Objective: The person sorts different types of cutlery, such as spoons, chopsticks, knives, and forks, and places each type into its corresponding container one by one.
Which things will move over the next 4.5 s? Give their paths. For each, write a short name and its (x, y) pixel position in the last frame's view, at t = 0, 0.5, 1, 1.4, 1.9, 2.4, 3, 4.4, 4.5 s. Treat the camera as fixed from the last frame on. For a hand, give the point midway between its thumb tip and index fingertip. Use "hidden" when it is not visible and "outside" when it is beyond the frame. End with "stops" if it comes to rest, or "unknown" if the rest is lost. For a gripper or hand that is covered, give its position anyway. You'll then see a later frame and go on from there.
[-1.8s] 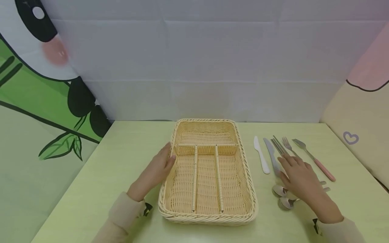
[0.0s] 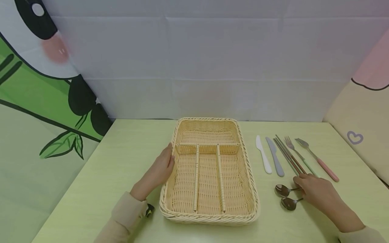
metal spoon: (299, 188) (298, 186) (297, 176) (291, 162) (273, 145) (253, 133) (235, 128) (214, 125) (213, 125)
right hand: (294, 190) (295, 188) (294, 177) (288, 163) (270, 148) (248, 135) (230, 129) (207, 124) (206, 125)

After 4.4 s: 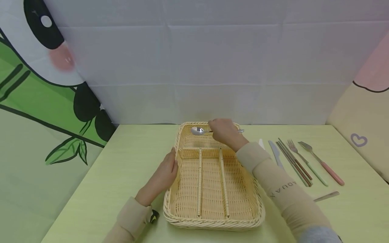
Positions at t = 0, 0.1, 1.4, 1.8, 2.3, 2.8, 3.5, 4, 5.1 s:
metal spoon: (215, 131) (214, 132) (209, 148) stops
right hand: (209, 130) (208, 131) (206, 140) (212, 137) (221, 137) (236, 140) (257, 153) (272, 165) (298, 190)

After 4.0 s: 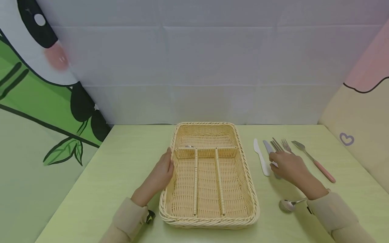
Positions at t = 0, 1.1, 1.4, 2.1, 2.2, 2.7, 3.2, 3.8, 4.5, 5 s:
metal spoon: (303, 200) (303, 200) (303, 200) (302, 198) (303, 198) (302, 198) (299, 196) (298, 194) (291, 179) (284, 166)
right hand: (265, 164) (291, 188) (293, 192) (297, 198) (297, 199) (298, 197) (296, 197) (295, 195) (293, 181) (286, 169)

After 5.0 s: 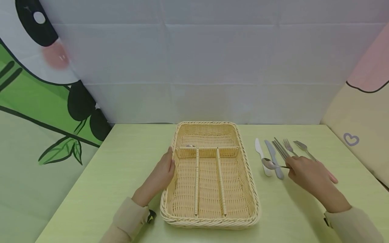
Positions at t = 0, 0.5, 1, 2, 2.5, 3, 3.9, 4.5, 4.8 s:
metal spoon: (288, 167) (276, 157) (261, 149) (235, 135) (226, 131) (218, 130) (211, 128) (209, 135) (209, 138)
right hand: (288, 170) (274, 159) (257, 149) (231, 136) (223, 131) (213, 129) (205, 128) (204, 135) (203, 139)

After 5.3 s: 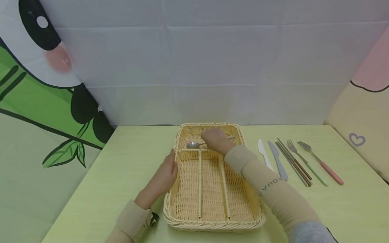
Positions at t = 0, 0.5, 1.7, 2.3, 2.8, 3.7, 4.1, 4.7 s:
right hand: (203, 141) (204, 142) (217, 133) (238, 133) (251, 141) (260, 154) stops

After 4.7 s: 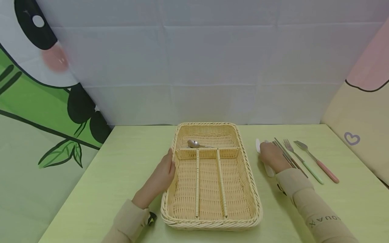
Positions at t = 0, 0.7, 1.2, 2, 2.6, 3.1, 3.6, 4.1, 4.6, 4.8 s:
white plastic knife: (264, 158) (266, 157) (267, 156) (265, 151) (257, 148) (243, 141) (234, 155) (233, 168) (231, 175) (231, 176)
right hand: (257, 154) (258, 156) (258, 156) (258, 150) (253, 148) (242, 153) (233, 160) (229, 168) (226, 174) (226, 174)

